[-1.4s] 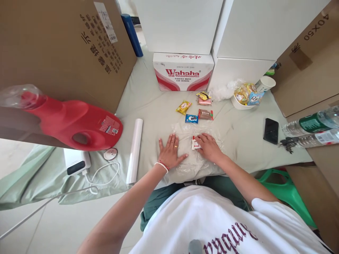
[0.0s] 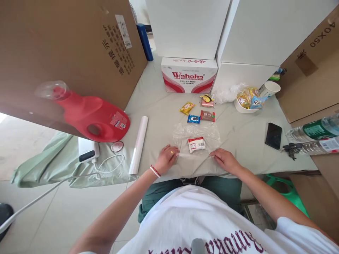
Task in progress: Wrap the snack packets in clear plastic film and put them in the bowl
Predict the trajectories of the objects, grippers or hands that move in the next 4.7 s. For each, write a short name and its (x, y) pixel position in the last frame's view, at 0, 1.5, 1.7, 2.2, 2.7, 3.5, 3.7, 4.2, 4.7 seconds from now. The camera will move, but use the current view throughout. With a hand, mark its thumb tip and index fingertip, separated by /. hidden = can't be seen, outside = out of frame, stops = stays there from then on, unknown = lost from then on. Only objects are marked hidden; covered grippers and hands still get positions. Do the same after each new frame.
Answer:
red and white snack packet: (197, 144) (198, 143) (197, 144) (197, 144) (193, 142) (234, 112) (276, 80) (263, 86) (252, 92)
clear plastic film sheet: (197, 143) (200, 144) (204, 148) (202, 148) (193, 143) (235, 113) (277, 81) hidden hidden
left hand: (176, 153)/(178, 155) (198, 147)/(201, 143) (197, 153)/(201, 144) (195, 154)/(201, 144) (195, 155)/(200, 148) (173, 158)/(174, 154) (172, 158)/(174, 154) (171, 158)/(173, 154) (169, 159)/(170, 157)
right hand: (214, 156)/(208, 156) (200, 159)/(195, 149) (211, 169)/(209, 164) (210, 157)/(204, 154) (198, 141)/(193, 136) (237, 115)/(237, 109) (281, 83)/(285, 78) (241, 84)/(240, 82) unknown

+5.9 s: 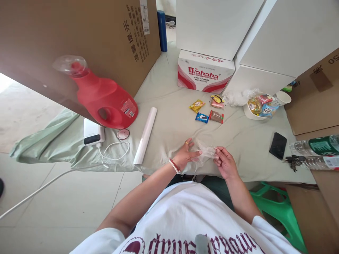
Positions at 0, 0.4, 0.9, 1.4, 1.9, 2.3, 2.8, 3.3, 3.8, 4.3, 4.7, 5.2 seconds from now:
clear plastic film sheet: (204, 152) (200, 150) (191, 154) (194, 149) (196, 150) (198, 149) (198, 145) (200, 145) (201, 145) (199, 148) stops
left hand: (199, 148)/(193, 139) (183, 141)/(180, 142) (181, 136)/(180, 137) (174, 128)/(174, 128) (185, 143)/(180, 137) (185, 135)/(186, 137) (184, 142)/(183, 137) (184, 142)/(187, 135) (185, 142)/(187, 135) (189, 156)/(188, 139) unknown
right hand: (217, 149)/(216, 150) (221, 152)/(221, 155) (203, 156)/(202, 153) (216, 140)/(216, 145) (220, 141)/(218, 145) (220, 141)/(218, 146) (218, 142)/(217, 148) (224, 143)/(221, 143) (199, 158)/(196, 159) (214, 146)/(209, 145) (217, 114)/(215, 113) (215, 98)/(220, 97)

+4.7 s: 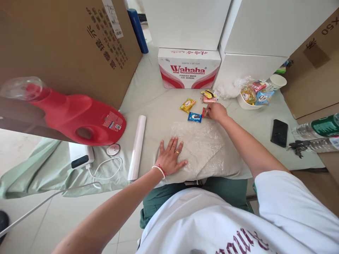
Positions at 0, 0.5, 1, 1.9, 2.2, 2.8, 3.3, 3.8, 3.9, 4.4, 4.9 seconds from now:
yellow and black snack packet: (208, 95) (205, 92) (209, 96) (199, 139) (197, 145) (210, 142) (203, 109) (208, 110) (207, 121) (193, 146) (193, 146)
blue snack packet: (195, 117) (195, 117) (195, 117) (195, 117) (195, 117) (195, 117) (195, 117) (203, 110) (201, 119) (195, 134) (190, 148)
pink snack packet: (209, 100) (206, 100) (207, 100) (193, 140) (190, 145) hidden hidden hidden hidden (237, 134) (237, 134)
right hand: (210, 111)/(208, 110) (206, 94)/(211, 92) (211, 102)/(211, 91) (200, 142)/(198, 136) (196, 148)/(194, 135) (211, 144)/(209, 135) (199, 114)/(206, 104) (202, 117)/(205, 108) (201, 127)/(203, 116) (194, 150)/(191, 133) (197, 148)/(191, 136)

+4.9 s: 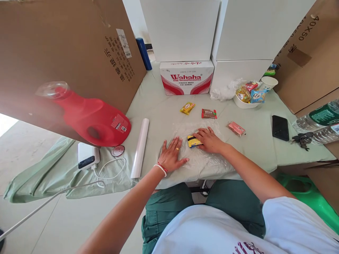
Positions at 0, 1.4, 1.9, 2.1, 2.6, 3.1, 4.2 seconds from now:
clear plastic film sheet: (200, 150) (186, 139) (191, 134) (192, 135) (191, 141) (188, 141) (204, 141)
left hand: (188, 158)/(183, 140) (168, 135)/(169, 135) (191, 145)/(196, 136) (191, 145)/(197, 137) (182, 143)/(187, 139) unknown
right hand: (198, 146)/(192, 135) (194, 136)/(191, 137) (197, 126)/(194, 122) (196, 128)/(196, 120) (197, 146)/(190, 142) (199, 143)/(190, 145) (212, 142)/(212, 142)

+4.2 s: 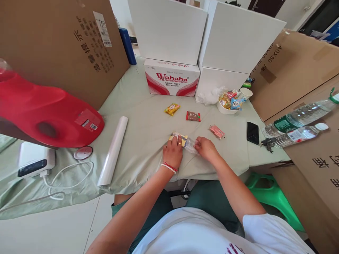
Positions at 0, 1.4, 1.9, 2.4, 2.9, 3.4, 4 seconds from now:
yellow and black snack packet: (179, 139) (204, 140) hidden hidden hidden hidden hidden
blue snack packet: hidden (201, 149) (223, 117) (237, 96) (237, 95) stops
clear plastic film sheet: (186, 143) (202, 146) (223, 116) (237, 96) (237, 95) stops
left hand: (179, 145)/(180, 136) (185, 153)/(183, 149) (153, 162)/(156, 157) stops
right hand: (195, 145)/(195, 144) (208, 139)/(205, 137) unknown

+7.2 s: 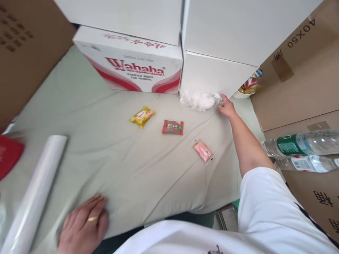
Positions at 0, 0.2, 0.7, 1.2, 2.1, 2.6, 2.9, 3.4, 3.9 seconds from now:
clear plastic film sheet: (217, 99) (225, 106) (181, 184) (136, 205) (149, 200) (155, 206) (153, 206) (144, 212) (151, 201)
left hand: (102, 211)/(106, 204) (100, 211)/(105, 207) (140, 233)/(139, 200) (118, 199)/(119, 192) (142, 215)/(138, 210) (123, 219)/(118, 215) (149, 221)/(149, 213) (125, 197)/(125, 199) (111, 192)/(116, 191)
right hand: (217, 104)/(219, 98) (225, 108)/(228, 111) (187, 200)/(183, 194) (156, 221)/(152, 220) (147, 204)/(157, 199) (156, 214)/(164, 204) (143, 228)/(152, 215) (165, 211)/(170, 202) (173, 189)/(180, 178)

